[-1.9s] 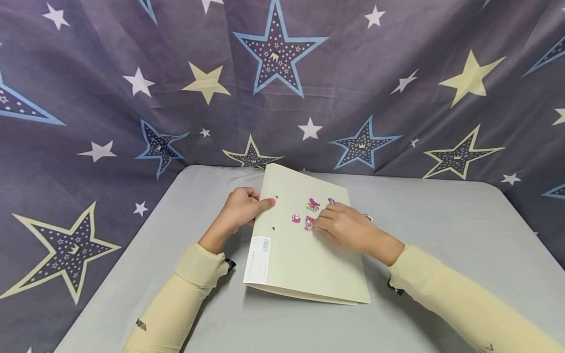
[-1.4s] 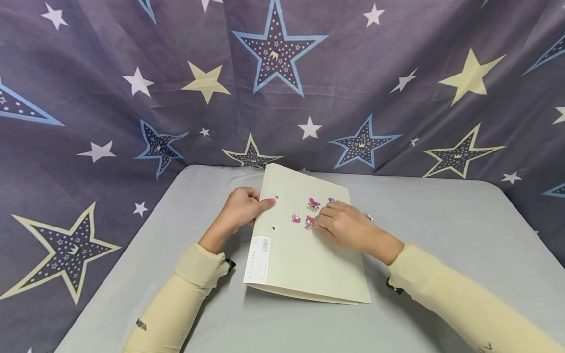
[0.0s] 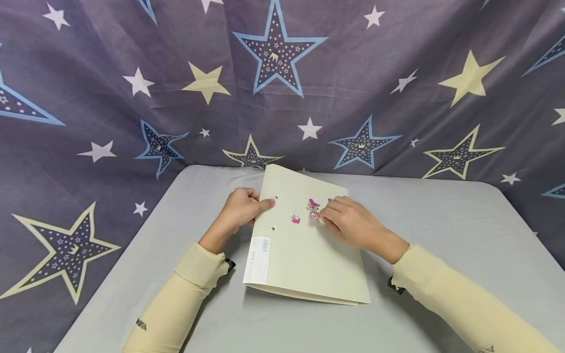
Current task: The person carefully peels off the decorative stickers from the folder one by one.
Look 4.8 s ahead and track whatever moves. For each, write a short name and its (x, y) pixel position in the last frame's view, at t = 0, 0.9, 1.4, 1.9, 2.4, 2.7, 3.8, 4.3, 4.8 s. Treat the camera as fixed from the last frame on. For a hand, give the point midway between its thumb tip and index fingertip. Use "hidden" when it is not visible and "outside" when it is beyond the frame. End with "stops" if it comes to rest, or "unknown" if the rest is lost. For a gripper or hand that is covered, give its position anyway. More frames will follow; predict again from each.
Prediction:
pink and white cartoon sticker: (314, 215) (344, 206) (360, 212) (363, 217) (363, 219) (363, 219) hidden hidden hidden
right hand: (315, 218) (344, 208) (357, 211) (362, 218) (362, 222) (363, 227) (344, 218) (339, 218) (337, 216)

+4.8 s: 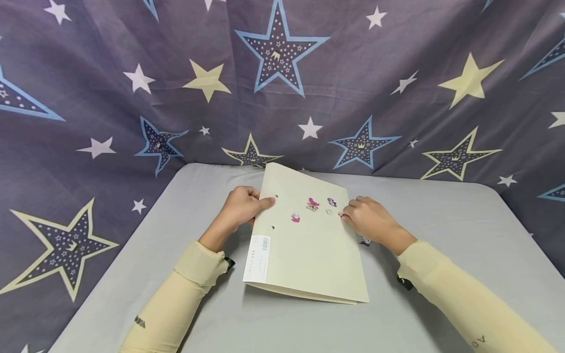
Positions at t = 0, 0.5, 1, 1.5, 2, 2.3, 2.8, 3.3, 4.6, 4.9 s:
small pale pink sticker: (341, 214) (341, 214) (341, 214) (340, 213) (340, 213) (342, 213) (347, 213) (358, 209) (361, 216) hidden
right hand: (337, 215) (335, 215) (337, 215) (336, 213) (336, 211) (338, 211) (342, 210) (355, 209) (361, 214) (359, 213)

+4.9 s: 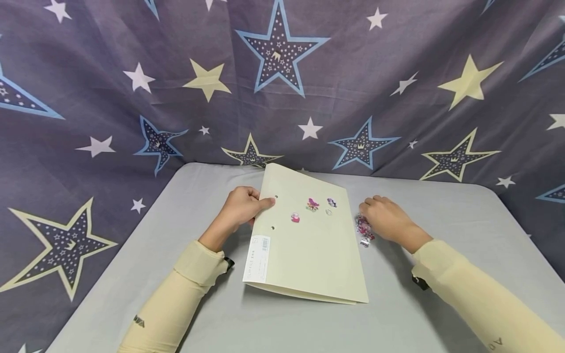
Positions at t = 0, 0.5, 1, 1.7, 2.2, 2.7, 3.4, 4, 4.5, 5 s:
small white sticker: (328, 212) (328, 212) (328, 212) (328, 212) (328, 211) hidden hidden (330, 215) (341, 213) (357, 213)
right hand: (358, 213) (349, 211) (339, 211) (331, 211) (325, 211) (323, 211) (326, 208) (327, 208) (336, 207) (355, 207)

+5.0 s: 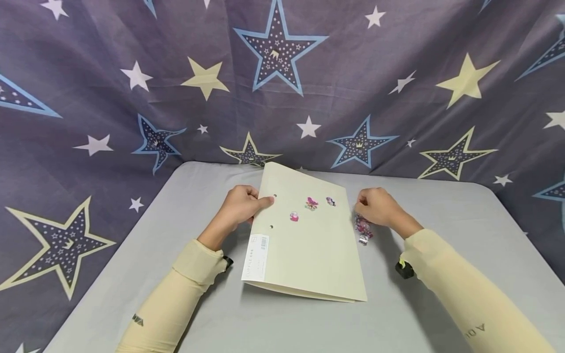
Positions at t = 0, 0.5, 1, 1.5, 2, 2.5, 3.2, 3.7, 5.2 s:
right hand: (353, 205) (360, 208) (361, 210) (365, 217) (356, 212) (342, 205) (329, 201) (324, 200) (323, 205)

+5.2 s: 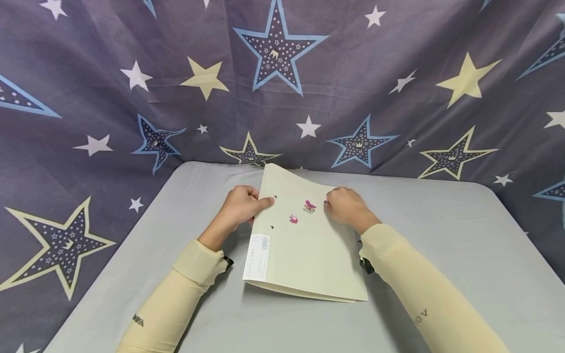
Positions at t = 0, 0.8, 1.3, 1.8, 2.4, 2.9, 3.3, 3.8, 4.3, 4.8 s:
purple cartoon sticker: (326, 203) (325, 203) (324, 203) (326, 200) (330, 198) (334, 197) (346, 197) (358, 199) (358, 206) (357, 207)
right hand: (323, 205) (320, 202) (320, 203) (323, 201) (328, 199) (332, 197) (344, 195) (354, 195) (355, 202) (355, 207)

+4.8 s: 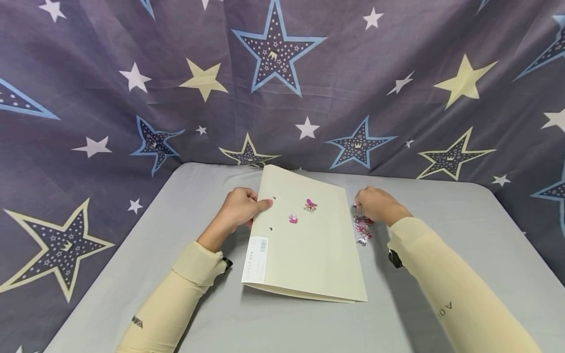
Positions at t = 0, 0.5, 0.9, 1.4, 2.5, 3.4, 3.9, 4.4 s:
right hand: (354, 207) (347, 204) (335, 202) (321, 204) (307, 209) (305, 206) stops

